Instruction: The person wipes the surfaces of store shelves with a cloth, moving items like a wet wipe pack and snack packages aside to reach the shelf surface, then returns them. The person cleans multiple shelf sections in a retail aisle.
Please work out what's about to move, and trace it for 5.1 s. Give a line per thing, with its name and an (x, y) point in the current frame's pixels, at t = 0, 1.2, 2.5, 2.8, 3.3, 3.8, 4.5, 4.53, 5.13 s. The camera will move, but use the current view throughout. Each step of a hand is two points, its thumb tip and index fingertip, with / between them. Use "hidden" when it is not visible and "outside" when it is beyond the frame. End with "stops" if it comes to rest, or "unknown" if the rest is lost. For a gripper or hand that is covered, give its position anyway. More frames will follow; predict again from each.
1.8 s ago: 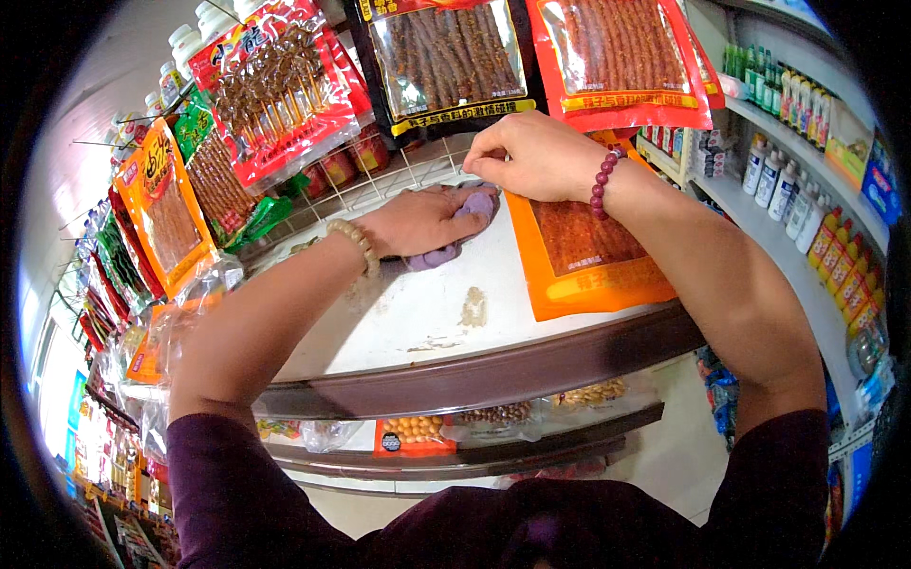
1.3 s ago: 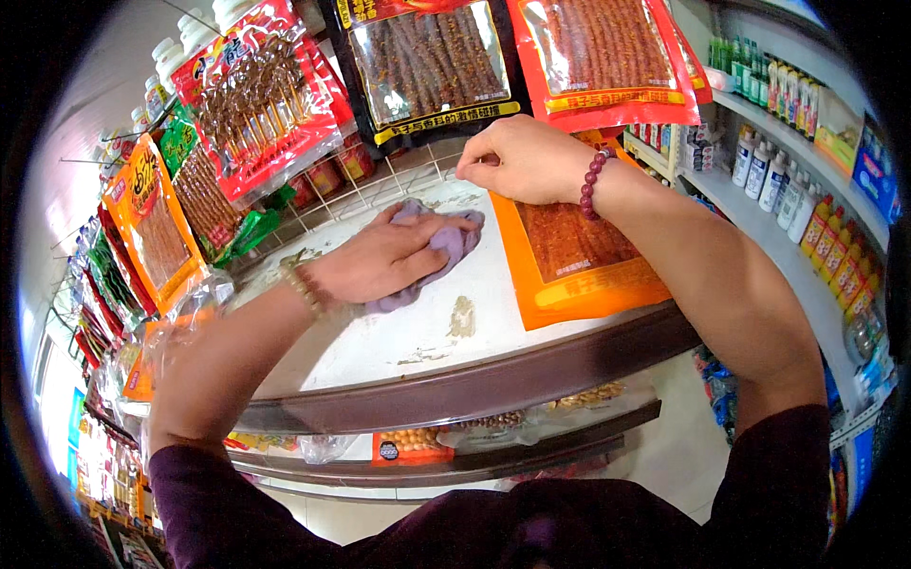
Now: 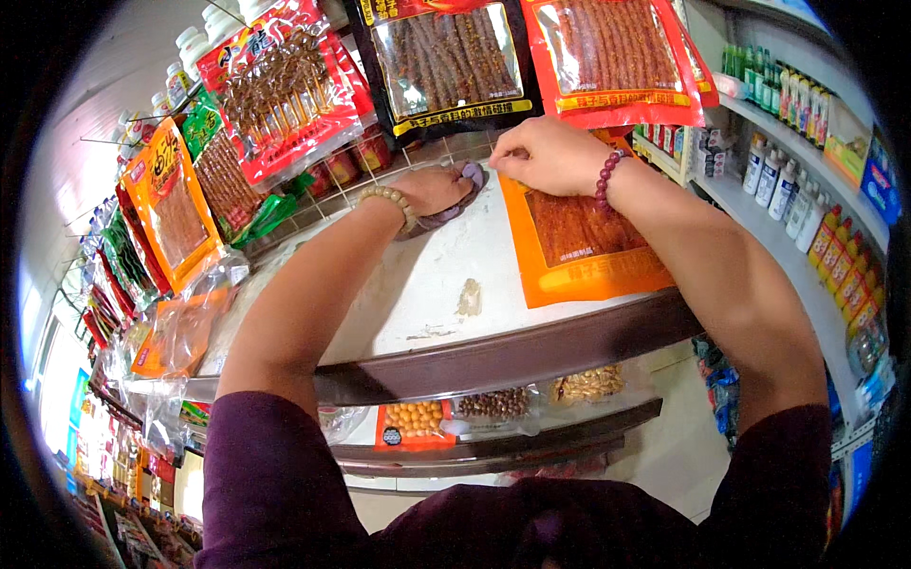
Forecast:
purple cloth: (448, 203) (388, 234) (382, 271) (393, 285) (380, 290) (395, 296) (395, 282) stops
left hand: (477, 186)/(462, 180) (401, 220)/(397, 215) (408, 312)/(439, 273) (433, 324)/(469, 292) (423, 338)/(461, 307) (422, 330)/(461, 308) (452, 333)/(486, 300) (458, 328)/(488, 294) (446, 323)/(478, 291)
right hand: (500, 164)/(501, 160) (507, 173)/(506, 174) (488, 195)/(489, 191) (469, 206)/(469, 202) (479, 208)/(478, 207) (480, 197)/(483, 191) (477, 204)/(481, 203) (473, 206)/(477, 205) (482, 204)/(484, 203)

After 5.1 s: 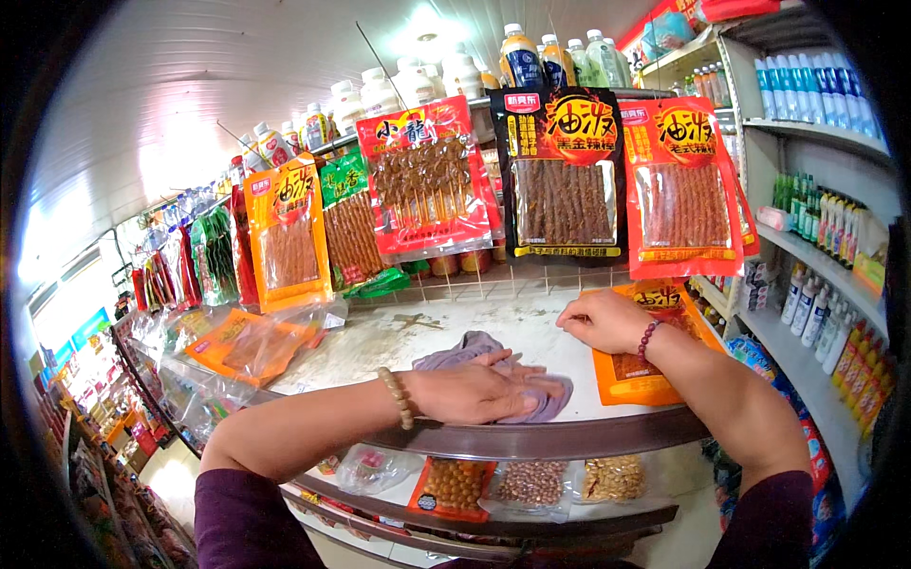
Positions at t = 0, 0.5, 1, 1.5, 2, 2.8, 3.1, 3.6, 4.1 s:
purple cloth: (491, 376) (485, 322) (421, 322) (384, 366) (467, 345) (406, 344) (377, 380) (461, 338) (420, 327)
left hand: (529, 410)/(551, 392) (510, 313)/(493, 314) (445, 324)/(425, 323) (404, 383)/(417, 363) (544, 359)/(549, 338) (452, 354)/(433, 340) (410, 402)/(423, 375) (543, 353)/(542, 330) (482, 314)/(460, 309)

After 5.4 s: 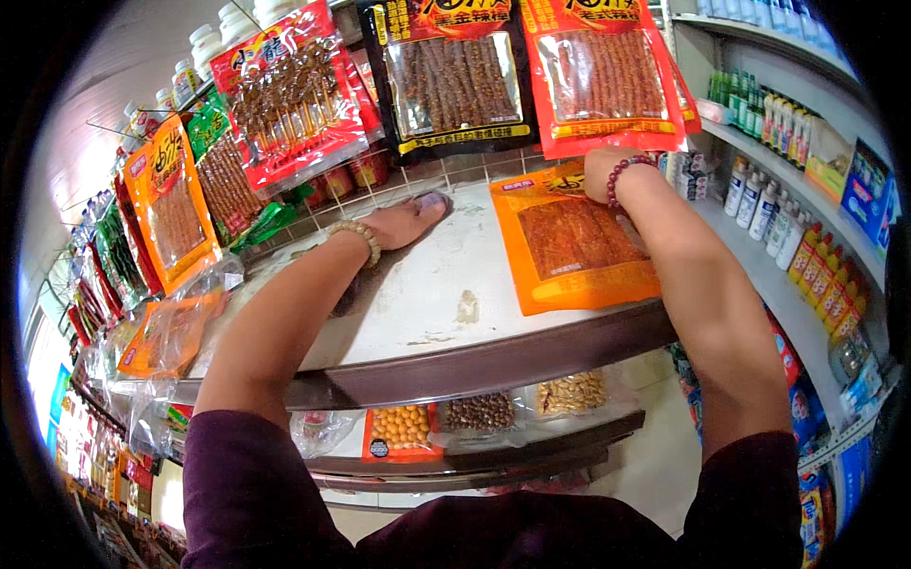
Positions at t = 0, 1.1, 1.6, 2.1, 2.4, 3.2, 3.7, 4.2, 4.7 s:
purple cloth: (420, 213) (292, 307) (239, 338) (353, 274) (299, 301) (303, 296) (296, 305) (284, 313) (291, 309)
orange snack package: (574, 236) (572, 241) (287, 265) (111, 340) (127, 341) (148, 354) (148, 346) (167, 327) (167, 327)
left hand: (443, 209)/(423, 207) (324, 316)/(323, 295) (333, 310)/(341, 284) (360, 300)/(361, 274) (353, 306)/(354, 287) (360, 308)/(359, 284) (356, 305)/(358, 285) (344, 318)/(347, 292) (329, 321)/(334, 283)
right hand: (600, 180)/(600, 178) (607, 187)/(594, 193) (354, 133)/(347, 137) (126, 288)/(126, 279) (142, 307)/(146, 295) (158, 333)/(158, 344) (152, 352)/(159, 345) (135, 416)/(157, 441) (450, 341)/(466, 328)

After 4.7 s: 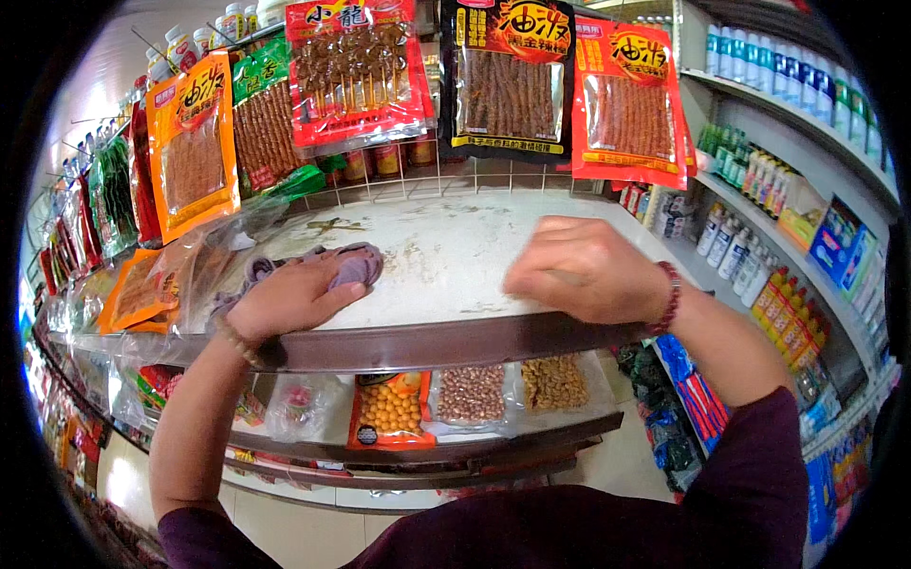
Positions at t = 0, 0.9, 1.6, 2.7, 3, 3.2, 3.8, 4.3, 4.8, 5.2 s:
purple cloth: (313, 276) (499, 227) (539, 220) (540, 216) (562, 214) (549, 216) (575, 211) (590, 206) (562, 210) (523, 225)
left hand: (356, 292)/(358, 259) (560, 255)/(557, 236) (593, 255)/(587, 236) (602, 235)/(586, 223) (606, 225)/(576, 219) (602, 242)/(585, 225) (618, 213)/(586, 214) (610, 207)/(590, 198) (605, 219)/(582, 206) (573, 262)/(565, 241)
right hand: (513, 303)/(523, 296) (568, 347)/(563, 331) (563, 332)/(564, 321) (561, 336)/(552, 321) (559, 336)/(550, 323) (555, 334)/(549, 318) (558, 338)/(548, 321) (548, 339)/(539, 323) (556, 343)/(549, 323) (552, 343)/(556, 318)

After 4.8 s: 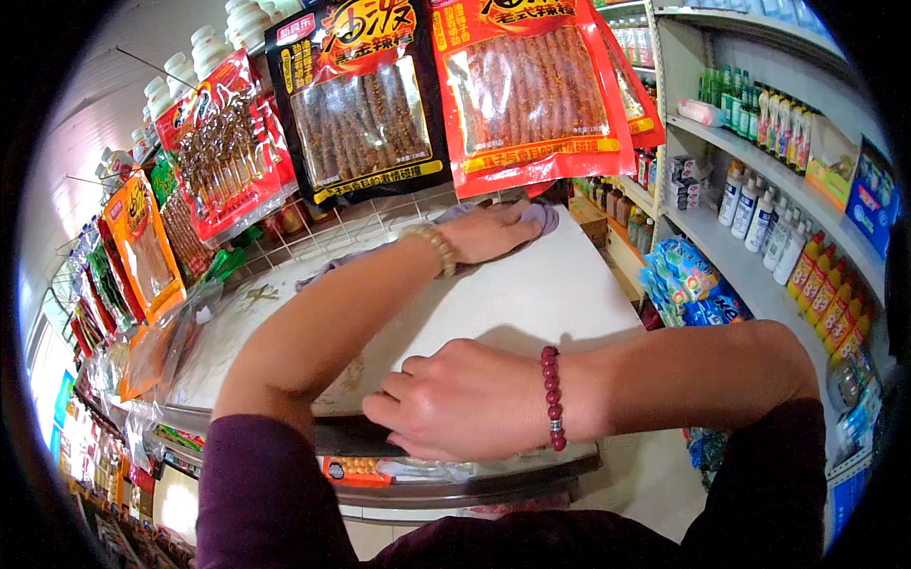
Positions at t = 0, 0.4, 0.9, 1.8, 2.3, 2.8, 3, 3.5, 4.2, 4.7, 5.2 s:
purple cloth: (491, 223) (398, 274) (400, 247) (474, 252) (467, 249) (465, 251) (468, 248) (456, 255) (469, 235) (458, 243) (432, 254)
left hand: (543, 228)/(528, 209) (463, 314)/(473, 275) (529, 213)/(512, 204) (547, 224)/(524, 221) (515, 239)/(507, 225) (518, 243)/(510, 232) (532, 232)/(518, 226) (544, 242)/(531, 229) (531, 219)/(503, 219) (509, 240)/(494, 229) (483, 263)/(469, 252)

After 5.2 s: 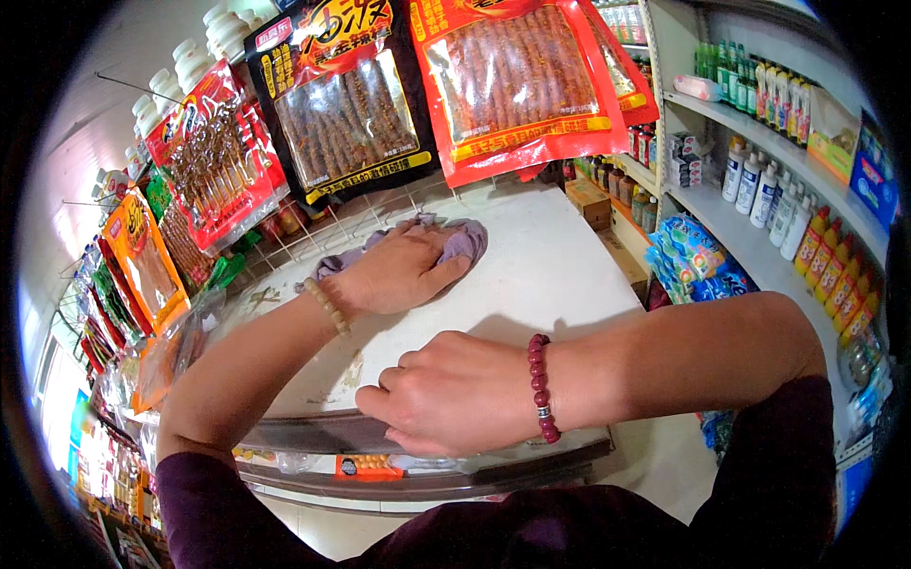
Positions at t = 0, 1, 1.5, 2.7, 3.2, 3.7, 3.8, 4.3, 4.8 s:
purple cloth: (420, 252) (425, 234) (383, 247) (328, 308) (320, 315) (312, 307) (302, 316) (314, 318) (309, 331)
left hand: (470, 256)/(458, 246) (477, 219)/(451, 227) (426, 238)/(407, 238) (399, 255)/(384, 258) (381, 287)/(382, 271) (355, 314)/(361, 299) (341, 326)/(345, 305) (361, 274)/(357, 272) (377, 297)/(386, 271)
right hand: (402, 433)/(398, 404) (398, 435)/(399, 405) (414, 431)/(415, 406) (413, 441)/(414, 413) (425, 437)/(409, 413) (426, 431)/(406, 415) (419, 433)/(407, 419) (429, 435)/(416, 421) (424, 442)/(412, 414)

